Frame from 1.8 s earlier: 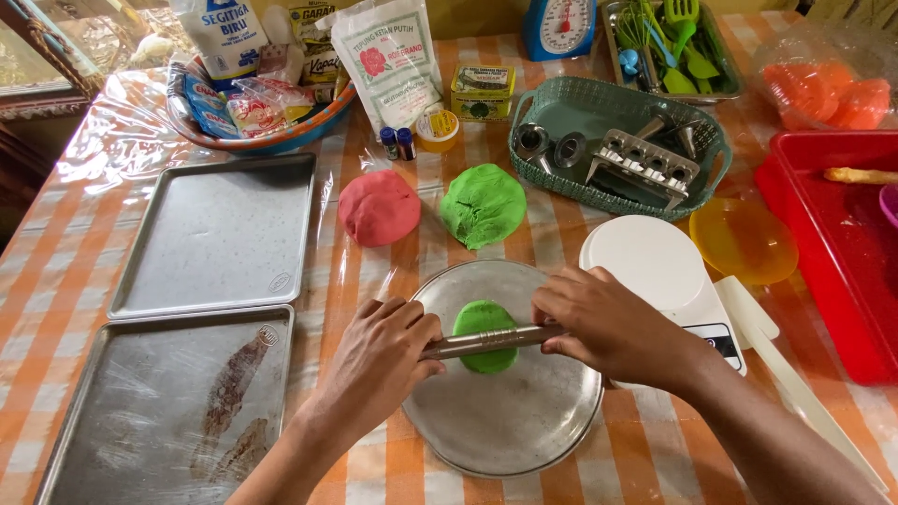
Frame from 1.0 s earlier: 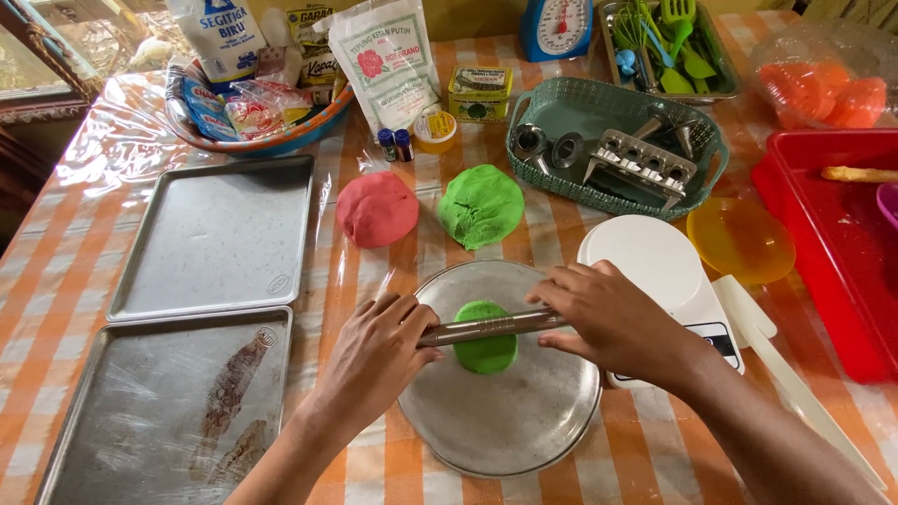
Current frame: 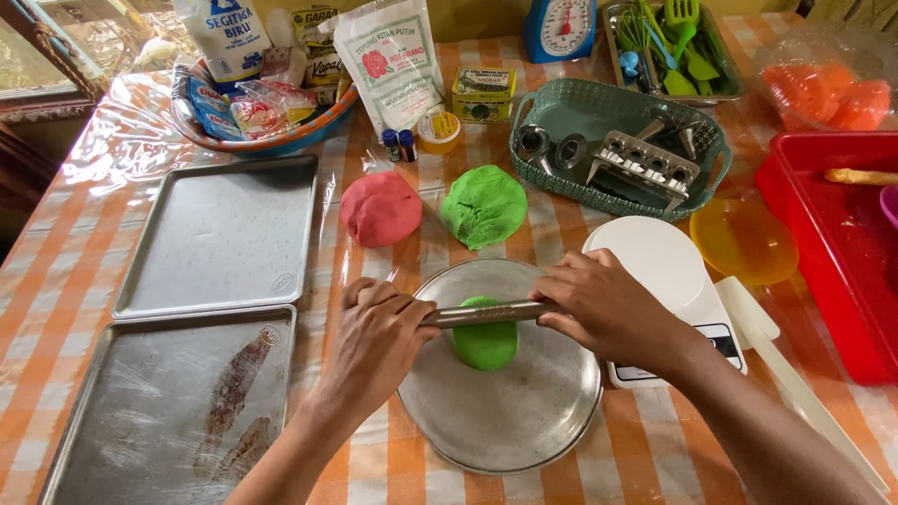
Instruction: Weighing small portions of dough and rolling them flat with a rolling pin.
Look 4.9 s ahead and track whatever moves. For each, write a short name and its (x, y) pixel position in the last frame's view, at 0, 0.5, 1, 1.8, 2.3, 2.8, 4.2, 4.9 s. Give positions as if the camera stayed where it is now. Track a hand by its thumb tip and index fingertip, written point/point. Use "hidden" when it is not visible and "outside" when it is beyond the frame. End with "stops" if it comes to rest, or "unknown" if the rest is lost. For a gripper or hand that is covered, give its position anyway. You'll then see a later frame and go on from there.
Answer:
metal rolling pin: (484, 314) (488, 317) (487, 326) (489, 339) (491, 355) (492, 367) (490, 335) (485, 325)
left hand: (436, 329)/(435, 324) (432, 326)/(434, 330) (429, 349)/(424, 341) (446, 375)/(436, 325) (443, 394)/(428, 358) (447, 407)/(434, 367) (432, 364)/(419, 344) (427, 344)/(425, 329)
right hand: (539, 323)/(544, 309) (542, 325)/(546, 309) (545, 330)/(543, 325) (540, 362)/(524, 314) (552, 373)/(552, 351) (550, 379)/(550, 359) (546, 347)/(557, 333) (544, 336)/(551, 313)

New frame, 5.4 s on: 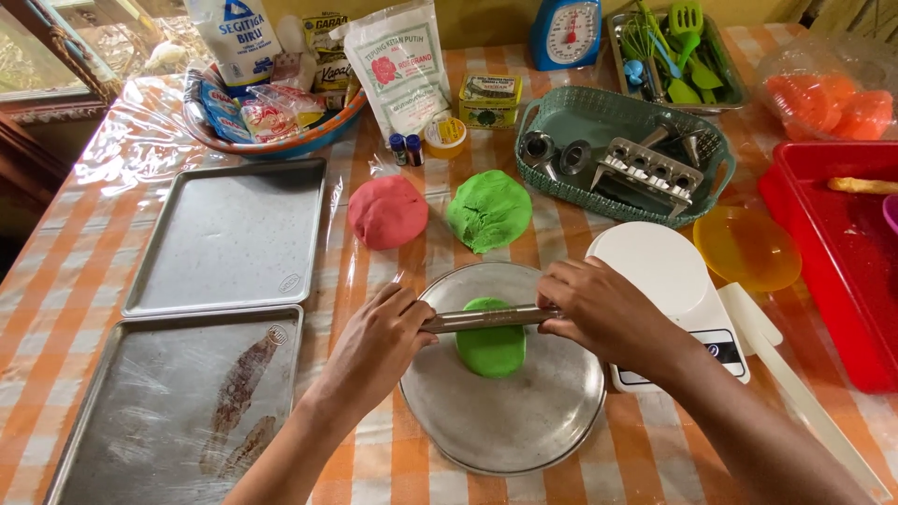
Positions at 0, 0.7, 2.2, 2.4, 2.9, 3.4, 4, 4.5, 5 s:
flat piece of green dough: (490, 338) (489, 339) (462, 344) (461, 344) (469, 345) (472, 344) (479, 322) stops
round metal tray: (502, 369) (502, 369) (477, 378) (480, 377) (480, 377) (480, 377) (491, 353) stops
white digital kitchen scale: (665, 304) (665, 304) (665, 304) (665, 304) (693, 314) stops
left hand: (429, 332)/(436, 324) (432, 332)/(439, 312) (396, 359)/(402, 318) (397, 360)/(401, 321) (412, 360)/(413, 321) (411, 343)/(410, 341) (426, 328)/(422, 313) (414, 325)/(424, 320) (421, 332)/(428, 329)
right hand: (542, 332)/(547, 307) (543, 321)/(543, 302) (522, 375)/(511, 284) (515, 345)/(520, 256) (517, 350)/(525, 284) (541, 324)/(535, 318) (557, 312)/(545, 289) (544, 311)/(535, 294) (542, 317)/(540, 311)

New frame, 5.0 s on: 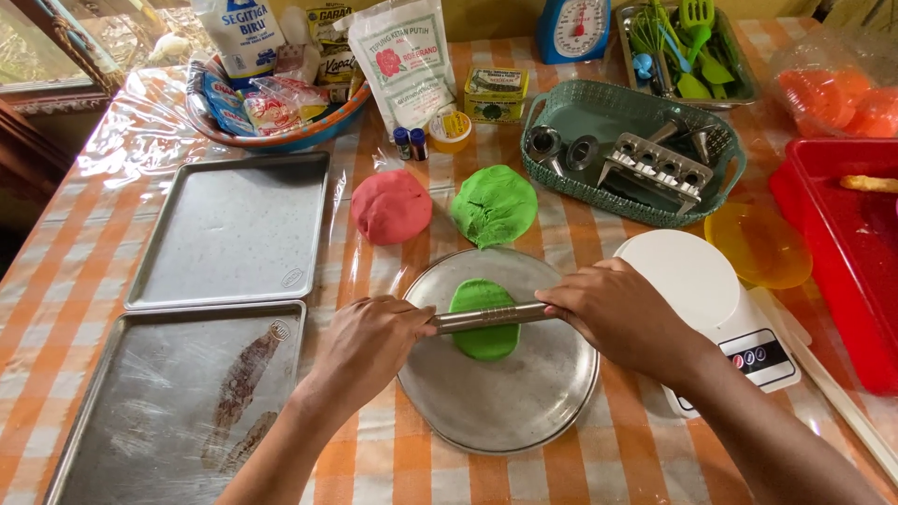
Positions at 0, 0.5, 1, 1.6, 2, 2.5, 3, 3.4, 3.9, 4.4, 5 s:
metal rolling pin: (488, 317) (491, 333) (490, 346) (490, 341) (487, 334) (483, 324) (481, 311) (478, 309) (480, 299) (477, 283) (481, 299)
left hand: (424, 329)/(431, 326) (437, 357)/(428, 336) (437, 382)/(421, 353) (436, 363)/(419, 354) (428, 367)/(421, 342) (429, 362)/(421, 330) (425, 333)/(428, 327) (424, 331)/(425, 310) (423, 331)/(423, 297) (411, 306)/(416, 295) (433, 328)/(433, 290)
right hand: (547, 315)/(544, 309) (547, 338)/(546, 313) (548, 361)/(554, 336) (545, 350)/(548, 330) (545, 344)/(553, 325) (538, 343)/(538, 305) (530, 312)/(544, 301) (535, 313)/(543, 296) (531, 308)/(536, 279) (534, 283)/(531, 265) (542, 308)/(540, 280)

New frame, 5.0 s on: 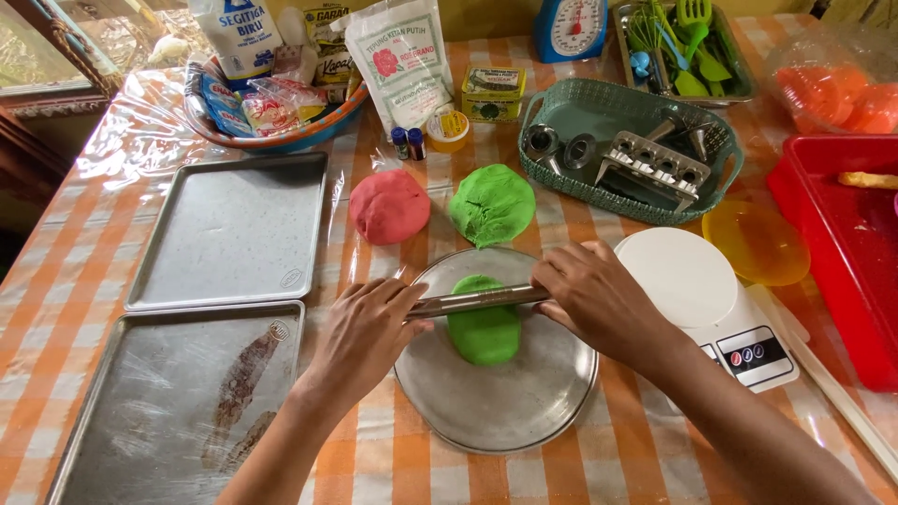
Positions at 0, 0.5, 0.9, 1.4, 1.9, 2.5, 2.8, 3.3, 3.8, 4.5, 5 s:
metal rolling pin: (478, 299) (479, 314) (482, 320) (484, 332) (487, 342) (488, 352) (493, 364) (491, 356) (489, 349) (487, 341) (485, 333)
left hand: (431, 328)/(430, 290) (431, 336)/(430, 313) (429, 338)/(423, 333) (431, 347)/(425, 343) (433, 361)/(423, 350) (442, 380)/(425, 359) (445, 402)/(425, 368) (447, 379)/(427, 367) (437, 381)/(424, 361) (429, 366)/(420, 351) (434, 359)/(425, 320)
right hand: (540, 307)/(538, 279) (538, 316)/(536, 296) (532, 320)/(531, 307) (536, 331)/(531, 320) (540, 344)/(541, 335) (541, 355)/(533, 342) (549, 379)/(553, 357) (550, 355)/(550, 359) (545, 360)/(556, 346) (544, 347)/(552, 334) (533, 340)/(538, 309)

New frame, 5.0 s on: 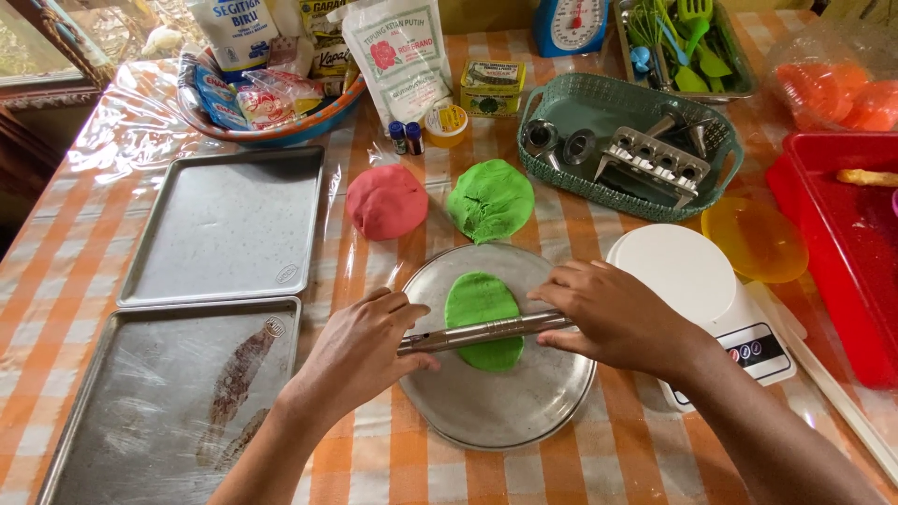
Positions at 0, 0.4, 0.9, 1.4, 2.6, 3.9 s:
metal rolling pin: (484, 331) (483, 327) (480, 320) (479, 309) (476, 297) (472, 279)
left hand: (433, 357)/(424, 318) (425, 352)/(423, 336) (430, 338)/(425, 312) (426, 321)/(425, 318) (422, 319)/(422, 301) (413, 307)/(409, 287)
right hand: (532, 338)/(537, 307) (543, 332)/(546, 322) (533, 330)/(541, 303) (530, 311)/(533, 300) (537, 301)/(539, 285) (545, 279)/(544, 264)

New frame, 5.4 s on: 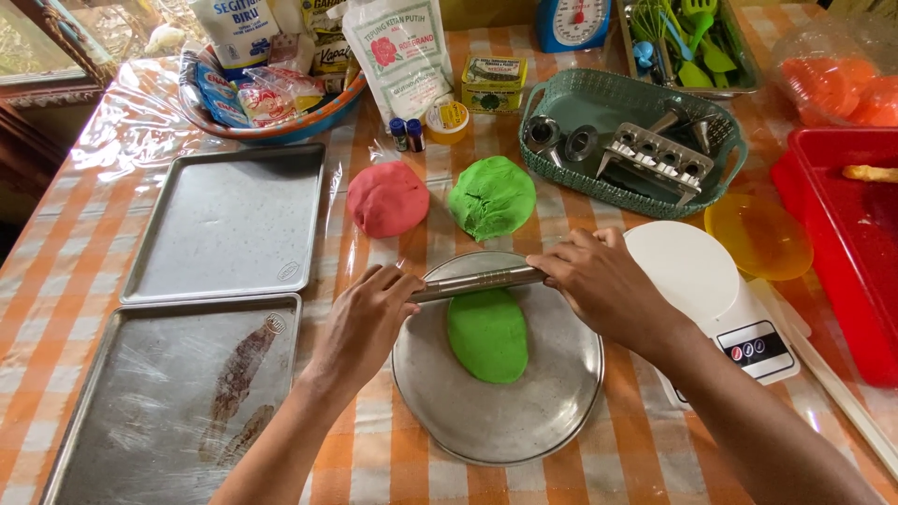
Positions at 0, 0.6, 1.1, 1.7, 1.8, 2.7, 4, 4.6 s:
metal rolling pin: (477, 283) (482, 293) (480, 299) (482, 310) (483, 309) (487, 323) (487, 342) (472, 298)
left hand: (420, 304)/(422, 287) (420, 304)/(430, 298) (433, 317)/(441, 290) (435, 320)/(446, 300) (439, 315)/(450, 316) (428, 339)/(437, 318) (419, 363)/(418, 346) (418, 322)/(425, 315)
right hand: (549, 282)/(539, 270) (537, 287)/(526, 280) (524, 306)/(525, 290) (523, 329)/(522, 301) (532, 317)/(522, 297) (537, 337)/(541, 321) (557, 347)/(553, 333) (526, 299)/(515, 290)

